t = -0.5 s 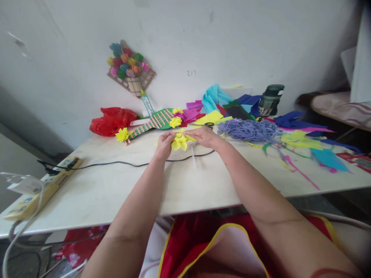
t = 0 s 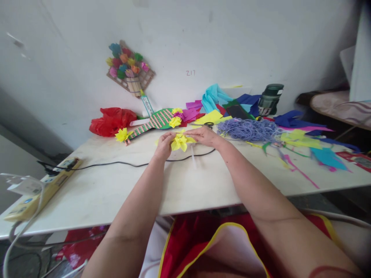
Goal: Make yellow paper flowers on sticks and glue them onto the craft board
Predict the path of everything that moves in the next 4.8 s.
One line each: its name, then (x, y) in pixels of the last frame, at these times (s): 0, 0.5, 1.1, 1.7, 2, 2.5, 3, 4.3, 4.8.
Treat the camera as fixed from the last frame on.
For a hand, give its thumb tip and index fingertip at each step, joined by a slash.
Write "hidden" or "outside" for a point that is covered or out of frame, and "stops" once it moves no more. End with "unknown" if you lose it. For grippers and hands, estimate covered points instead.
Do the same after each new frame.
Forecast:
yellow paper flower: (181, 142) (183, 142) (180, 139) (181, 140) (183, 142) (193, 133) (195, 130) (184, 124) (184, 124)
thin wooden stick: (190, 135) (192, 135) (196, 126) (190, 117) (196, 126) (198, 120) (197, 119) (183, 114) (184, 113)
left hand: (177, 134)/(178, 135) (177, 138)/(179, 136) (174, 133)/(176, 133) (173, 134)/(176, 134) (175, 133)/(179, 136) (190, 123)/(192, 127) (194, 121)/(194, 126) (180, 120)/(181, 116) (179, 119)/(181, 119)
right hand: (191, 137)/(183, 134) (192, 136)/(189, 134) (197, 129)/(198, 131) (190, 122)/(197, 125) (199, 128)/(201, 131) (198, 122)/(203, 129) (199, 122)/(201, 124) (184, 116)/(185, 119) (183, 115)/(185, 118)

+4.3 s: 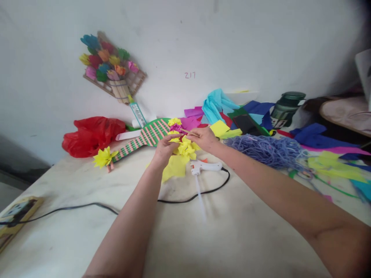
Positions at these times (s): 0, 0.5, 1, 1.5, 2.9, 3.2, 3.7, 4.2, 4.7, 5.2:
yellow paper flower: (187, 148) (187, 149) (187, 152) (185, 152) (183, 154) (180, 152) (181, 152) (183, 153) stops
thin wooden stick: (185, 134) (186, 133) (185, 132) (185, 135) (186, 137) (184, 130) (187, 136) (186, 137) (183, 141) (182, 141)
left hand: (181, 144)/(182, 136) (180, 143)/(182, 141) (184, 144)/(182, 148) (181, 144)/(177, 149) (187, 148)/(184, 148) (182, 144)/(178, 147) (181, 144)/(178, 145) (184, 145)/(183, 146) stops
right hand: (187, 137)/(188, 139) (185, 136)/(187, 139) (185, 139)/(186, 141) (186, 136)/(190, 143) (185, 143)/(192, 146) (185, 130)/(190, 139) (185, 138)/(184, 142) (187, 140)/(180, 139) (186, 144)/(178, 143) (187, 143)/(178, 142)

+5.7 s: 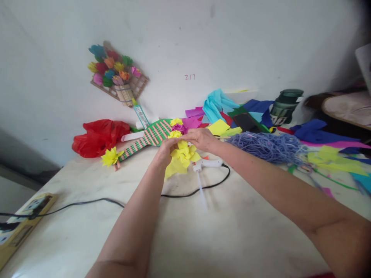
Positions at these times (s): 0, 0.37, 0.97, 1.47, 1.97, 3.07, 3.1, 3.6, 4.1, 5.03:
left hand: (180, 140)/(183, 141) (181, 143)/(182, 143) (180, 143)/(181, 143) (180, 143)/(180, 145) (180, 144)/(181, 144) (185, 142)/(183, 149) (185, 142)/(183, 149) (186, 145)/(181, 150) (186, 147)/(184, 150) (185, 147)/(182, 148)
right hand: (188, 139)/(179, 139) (189, 141)/(178, 140) (186, 143)/(180, 143) (182, 141)/(180, 142) (183, 142)/(182, 145) (185, 143)/(186, 146) (184, 143)/(187, 146) (184, 144)/(190, 148) (186, 144)/(185, 145) (186, 143)/(187, 146)

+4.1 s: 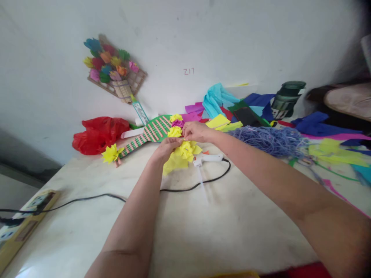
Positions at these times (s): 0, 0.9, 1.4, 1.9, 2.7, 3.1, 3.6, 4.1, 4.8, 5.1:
yellow paper flower: (188, 151) (188, 149) (188, 149) (187, 150) (186, 147) (186, 143) stops
thin wooden stick: (184, 137) (186, 137) (187, 137) (187, 137) (187, 136) (189, 133) (189, 132) (203, 126) (191, 133) (191, 133)
left hand: (186, 142)/(184, 145) (184, 142)/(182, 143) (185, 144)/(183, 146) (184, 143)/(182, 146) (182, 139)/(183, 137) stops

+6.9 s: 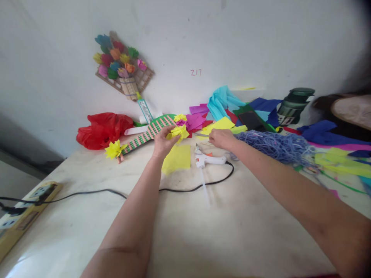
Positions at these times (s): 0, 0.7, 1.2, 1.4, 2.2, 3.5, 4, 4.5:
yellow paper flower: (179, 133) (176, 132) (177, 132) (176, 133) (191, 142) (196, 144) stops
white hot glue gun: (205, 160) (203, 159) (204, 149) (206, 133) (210, 118) (206, 123) stops
left hand: (180, 136)/(175, 128) (177, 133)/(172, 127) (177, 134)/(172, 128) (177, 135)/(172, 128) (193, 143)/(191, 135) (201, 145)/(197, 137) (202, 145)/(194, 136) (200, 145)/(193, 139)
right hand: (209, 141)/(210, 141) (214, 164)/(204, 154) (211, 152)/(207, 146) (211, 141)/(207, 137) (196, 129)/(199, 130) (200, 136)/(202, 133) stops

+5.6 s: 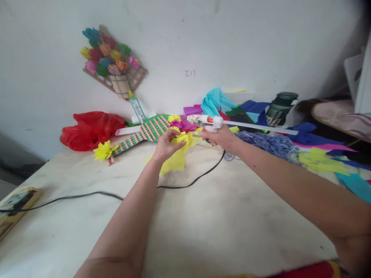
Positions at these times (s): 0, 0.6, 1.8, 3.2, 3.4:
right hand: (197, 133)/(203, 134) (202, 138)/(207, 139) (202, 141)/(204, 139) (200, 142)/(208, 140) (202, 140)/(211, 140)

